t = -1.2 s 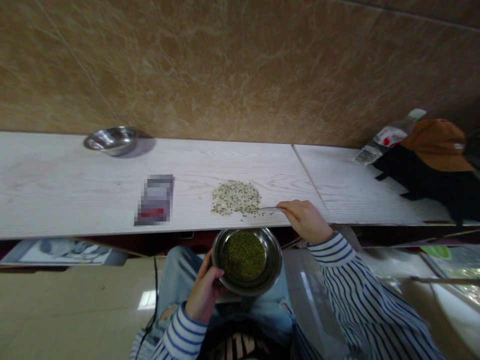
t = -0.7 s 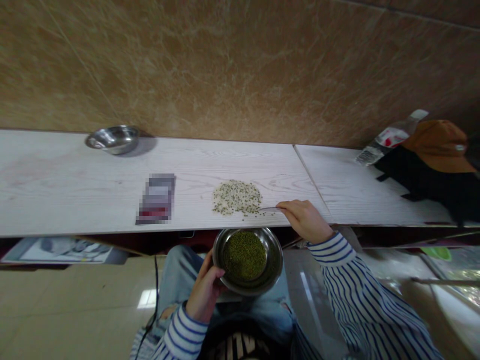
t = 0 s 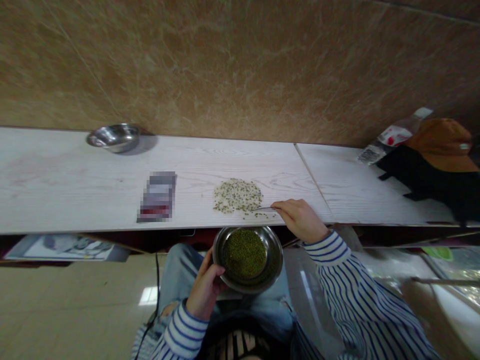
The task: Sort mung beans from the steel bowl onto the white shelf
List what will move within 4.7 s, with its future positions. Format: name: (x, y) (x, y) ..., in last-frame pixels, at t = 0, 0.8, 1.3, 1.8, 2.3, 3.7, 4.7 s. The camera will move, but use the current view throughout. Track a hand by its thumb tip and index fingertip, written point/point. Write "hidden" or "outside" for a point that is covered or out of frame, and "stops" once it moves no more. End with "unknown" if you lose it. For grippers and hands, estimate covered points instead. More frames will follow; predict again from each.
steel bowl of mung beans: (247, 260) (248, 260) (246, 260) (246, 259) (246, 259) (253, 255) (230, 257)
small metal knife: (267, 208) (263, 207) (259, 208) (257, 209) (255, 217) (262, 216) (260, 227)
left hand: (224, 267)/(220, 245) (223, 268)/(220, 244) (221, 268)/(218, 244) (220, 268)/(217, 245) (221, 267)/(218, 243) (230, 261)/(226, 238) (206, 268)/(202, 244)
right hand: (278, 210)/(271, 207) (273, 208)/(266, 206) (270, 210)/(263, 207) (267, 210)/(260, 207) (266, 215)/(258, 214) (272, 224)/(266, 216) (273, 233)/(266, 224)

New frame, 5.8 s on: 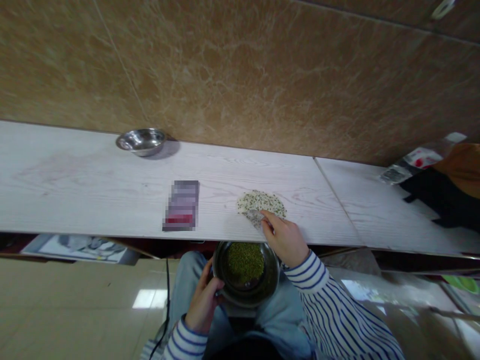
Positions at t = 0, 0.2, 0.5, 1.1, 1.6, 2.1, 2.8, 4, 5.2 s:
small metal knife: (256, 215) (262, 213) (258, 205) (251, 224) (272, 231) (275, 236) (272, 233) (267, 233) (267, 237)
left hand: (223, 278)/(216, 256) (223, 279)/(217, 257) (223, 279)/(216, 256) (224, 281)/(218, 257) (227, 283)/(220, 257) stops
right hand: (265, 221)/(259, 212) (271, 219)/(265, 210) (268, 212)/(262, 205) (264, 231)/(255, 226) (284, 238)/(275, 232) (289, 243)/(280, 237) (287, 241)/(278, 235) (281, 241)/(270, 235) (282, 244)/(272, 238)

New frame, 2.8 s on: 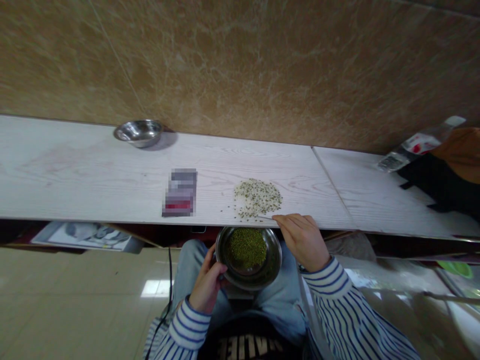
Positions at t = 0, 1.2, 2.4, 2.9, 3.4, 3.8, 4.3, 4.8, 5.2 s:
small metal knife: (267, 218) (263, 218) (262, 222) (253, 221) (255, 222) (254, 223) (251, 223) (248, 222) (249, 213)
right hand: (282, 225)/(273, 220) (275, 225)/(266, 219) (276, 228)/(267, 223) (265, 228)/(256, 222) (269, 230)/(260, 223) (268, 231)/(259, 224) (265, 230)/(256, 223) (260, 230)/(252, 224) (260, 218)/(255, 211)

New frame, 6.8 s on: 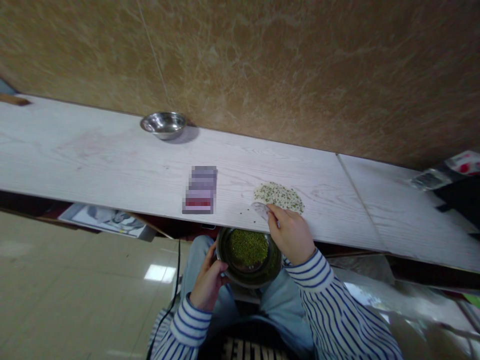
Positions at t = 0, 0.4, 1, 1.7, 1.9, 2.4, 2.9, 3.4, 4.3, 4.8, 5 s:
steel bowl of mung beans: (249, 257) (240, 254) (253, 261) (251, 257) (254, 258) (257, 261) (259, 263) stops
small metal knife: (261, 209) (246, 213) (277, 225) (275, 183) (273, 189) (269, 206) (279, 215) (289, 225) (290, 227) (285, 230) (284, 228)
left hand: (226, 263)/(221, 240) (218, 261)/(213, 237) (229, 265)/(224, 240) (230, 260)/(223, 239) (230, 260)/(225, 239) (234, 264)/(227, 241) (236, 268)/(230, 243) (237, 268)/(231, 243) stops
right hand: (271, 214)/(266, 206) (258, 219)/(250, 213) (290, 233)/(284, 223) (285, 188)/(280, 184) (283, 193)/(276, 190) (282, 209)/(275, 206) (293, 222)/(284, 215) (303, 233)/(294, 226) (307, 236)/(297, 229) (299, 240)/(290, 231) (298, 239)/(289, 231)

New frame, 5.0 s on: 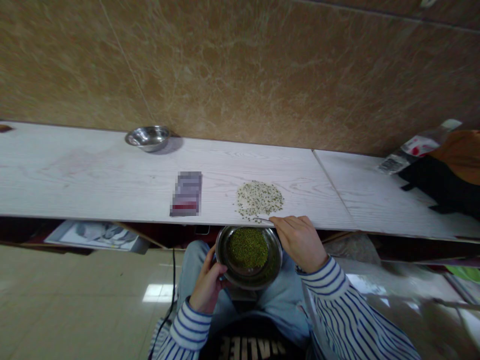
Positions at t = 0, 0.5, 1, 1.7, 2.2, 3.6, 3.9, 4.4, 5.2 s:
steel bowl of mung beans: (249, 257) (247, 255) (247, 255) (245, 255) (244, 255) (249, 254) (244, 253) (231, 251) (234, 254)
small metal knife: (265, 219) (257, 218) (256, 218) (253, 215) (250, 212) (253, 217) (246, 216) (237, 227) (245, 200)
left hand: (226, 265)/(220, 244) (224, 264)/(219, 243) (225, 265)/(219, 243) (222, 266)/(216, 244) (221, 266)/(215, 244) (227, 262)/(223, 240) (221, 262)/(216, 241) (210, 261)/(205, 239) (211, 262)/(207, 242)
right hand: (276, 227)/(269, 221) (267, 224)/(260, 218) (270, 226)/(262, 220) (264, 222)/(257, 216) (261, 220)/(256, 214) (264, 225)/(258, 218) (255, 223)/(250, 217) (250, 234)/(242, 228) (250, 203)/(250, 197)

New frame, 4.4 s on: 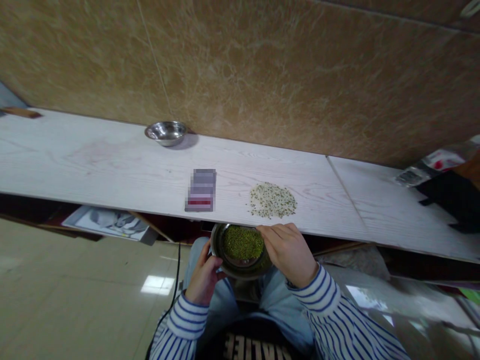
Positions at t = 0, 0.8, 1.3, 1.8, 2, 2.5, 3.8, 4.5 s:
steel bowl of mung beans: (242, 251) (244, 254) (251, 253) (251, 255) (253, 255) (254, 256) (260, 260) (263, 261)
small metal knife: (251, 227) (259, 201) (266, 192) (279, 210) (278, 216) (279, 204) (299, 218) (300, 221)
left hand: (222, 258)/(216, 237) (222, 260)/(217, 239) (230, 257)/(224, 238) (230, 257)/(224, 239) (233, 259)/(226, 239) (234, 259)/(227, 240) (239, 264)/(232, 243) (242, 265)/(235, 244)
right hand: (264, 236)/(256, 229) (264, 204)/(263, 199) (273, 194)/(271, 190) (289, 212)/(283, 207) (288, 217)/(282, 213) (288, 205)/(283, 201) (310, 225)/(302, 220) (312, 229)/(305, 224)

